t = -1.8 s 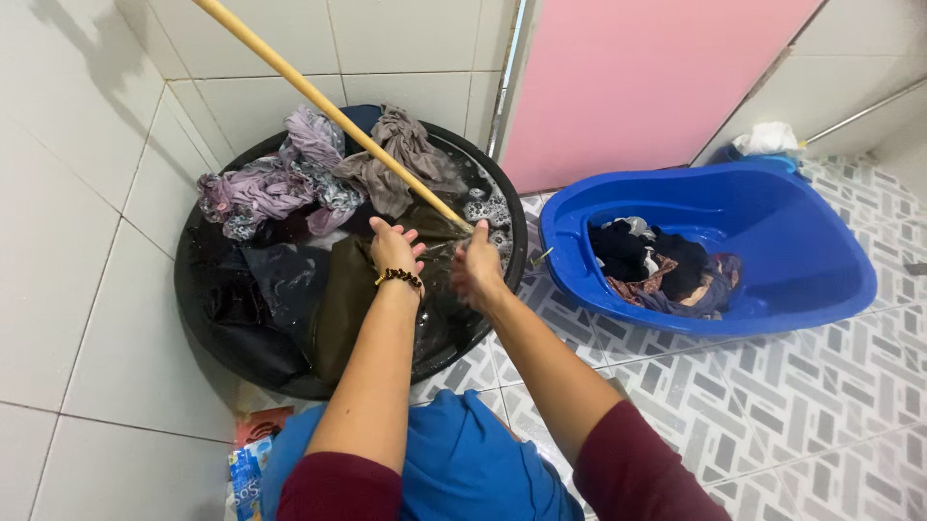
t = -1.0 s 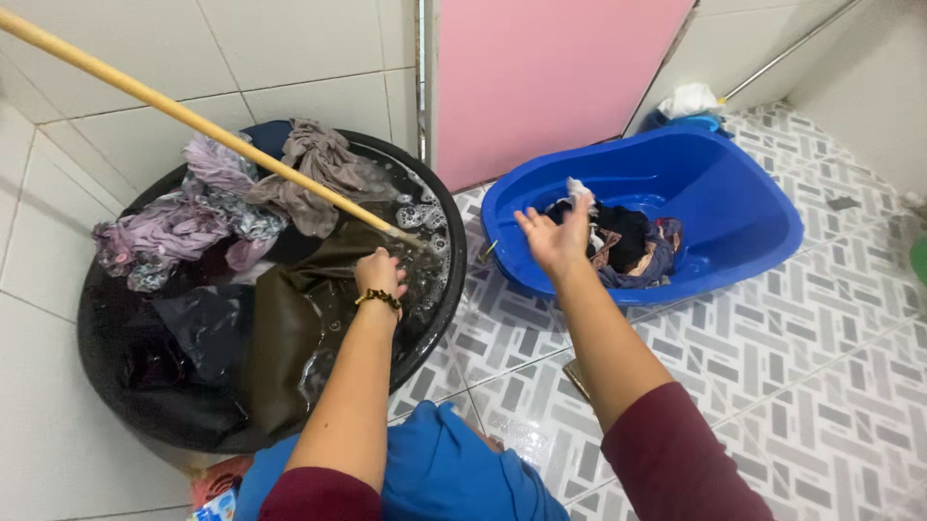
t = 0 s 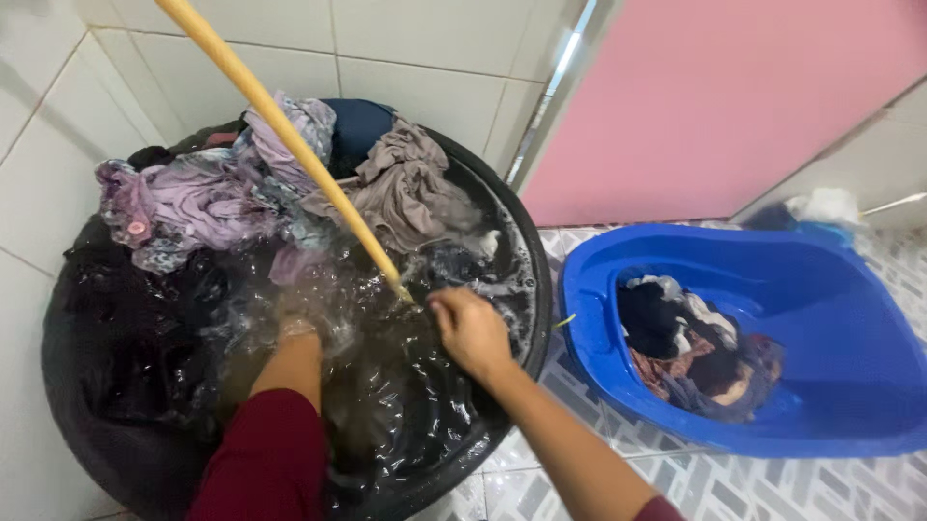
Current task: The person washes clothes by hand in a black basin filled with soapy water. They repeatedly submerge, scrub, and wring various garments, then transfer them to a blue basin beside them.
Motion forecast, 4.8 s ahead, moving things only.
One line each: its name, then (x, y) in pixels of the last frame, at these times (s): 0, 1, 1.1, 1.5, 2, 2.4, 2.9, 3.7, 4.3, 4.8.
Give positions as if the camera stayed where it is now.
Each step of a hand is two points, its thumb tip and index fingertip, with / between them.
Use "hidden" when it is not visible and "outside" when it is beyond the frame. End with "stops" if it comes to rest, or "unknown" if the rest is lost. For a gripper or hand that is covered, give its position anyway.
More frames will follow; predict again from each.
taupe grey garment: (406, 191) (406, 191) (406, 191) (406, 191) (406, 191) (406, 191) (405, 196) (421, 298) (438, 282) (430, 295)
black garment: (449, 268) (454, 292) (467, 278) (458, 239) (446, 315) (427, 329) (435, 347) hidden hidden hidden
olive green garment: (340, 369) (244, 431) stops
yellow water hose: (293, 142) (203, 147) stops
left hand: (333, 321)/(331, 300) (352, 322)/(336, 313) (341, 323)/(331, 314) (397, 309)/(387, 302) (379, 283)/(378, 256) (393, 252)/(408, 218) (395, 219)/(398, 215) (328, 283)/(329, 253) (410, 360)/(417, 321) (333, 296)/(331, 281)
right hand: (436, 305)/(431, 298) (502, 254)/(493, 251) (533, 224)/(525, 220) (565, 158)/(530, 158) (430, 338)/(445, 334) (431, 359)/(419, 300) (422, 356)/(433, 353) (500, 312)/(507, 264) (454, 367)/(442, 342) (509, 288)/(515, 281)

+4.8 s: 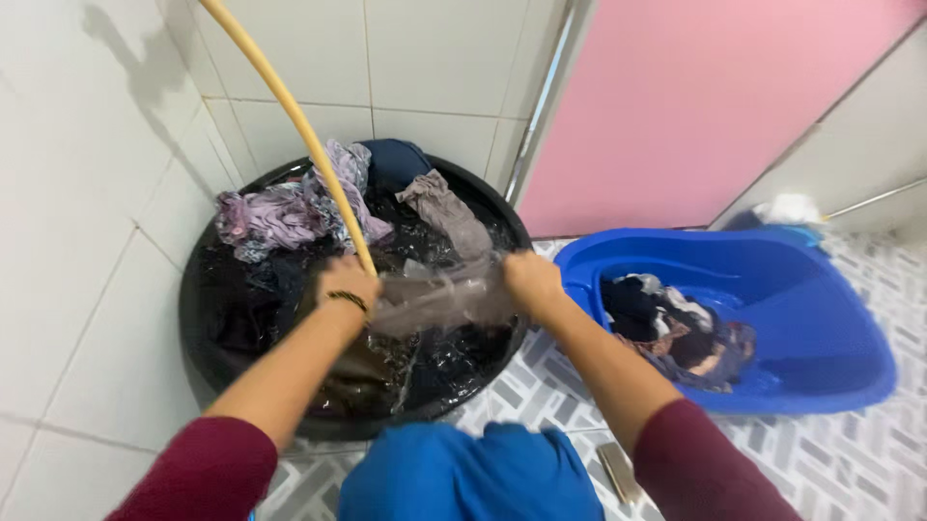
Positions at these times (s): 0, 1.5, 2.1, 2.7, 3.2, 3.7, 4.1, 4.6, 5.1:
taupe grey garment: (442, 289) (428, 318) (427, 326) (432, 304) (442, 310) (438, 308) (448, 321) (470, 286) (469, 237)
left hand: (364, 289)/(361, 279) (387, 316)/(392, 295) (416, 355)/(426, 334) (414, 348)/(414, 289) (419, 336)/(422, 295) (413, 350)/(429, 291) (436, 366)/(438, 333) (456, 256)/(450, 232) (457, 139)/(461, 118)
right hand: (507, 282)/(512, 277) (480, 333)/(470, 299) (464, 341)/(463, 333) (468, 347)/(457, 296) (470, 322)/(468, 305) (473, 356)/(466, 304) (467, 357)/(464, 339) (461, 236)/(463, 203) (443, 314)/(507, 246)

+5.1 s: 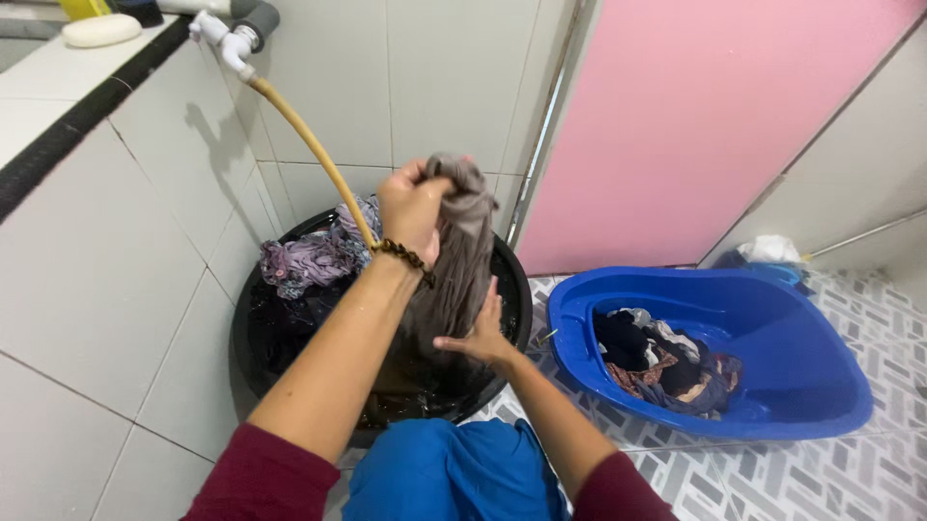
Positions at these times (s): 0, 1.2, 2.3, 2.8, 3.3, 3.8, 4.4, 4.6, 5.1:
taupe grey garment: (455, 253) (448, 340) (393, 276) (453, 344) (450, 346) (439, 267) (417, 291) (413, 291) (422, 267)
left hand: (447, 182)/(450, 166) (406, 358)/(425, 332) (315, 223)/(314, 193) (416, 391)/(423, 357) (418, 325)/(415, 330) (391, 260)/(443, 248) (397, 259)/(411, 248) (386, 261)/(403, 253) (437, 258)/(454, 252)
right hand: (441, 330)/(496, 270) (451, 379)/(449, 332) (472, 302)/(491, 270) (450, 376)/(436, 351) (462, 324)/(442, 321) (466, 265)/(428, 260) (464, 314)/(463, 277) (455, 340)/(451, 270) (462, 329)/(459, 311)

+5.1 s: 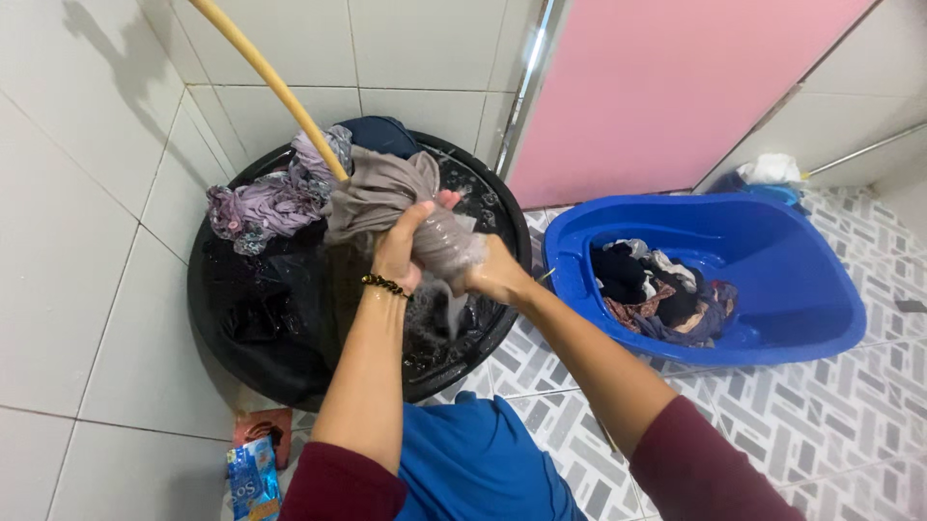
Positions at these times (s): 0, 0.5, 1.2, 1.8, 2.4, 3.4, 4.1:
taupe grey garment: (406, 214) (423, 241) (446, 278) (447, 284) (441, 271) (494, 271) (669, 202)
left hand: (423, 204)/(442, 195) (368, 198)/(401, 201) (469, 237)/(459, 252) (404, 214)/(485, 262) (437, 235)/(462, 244) (489, 264)/(489, 247) (371, 224)/(389, 229)
right hand: (454, 282)/(450, 263) (488, 234)/(428, 253) (434, 213)/(449, 194) (476, 182)/(442, 200) (437, 295)/(430, 289) (505, 230)/(495, 242) (667, 219)/(642, 206)

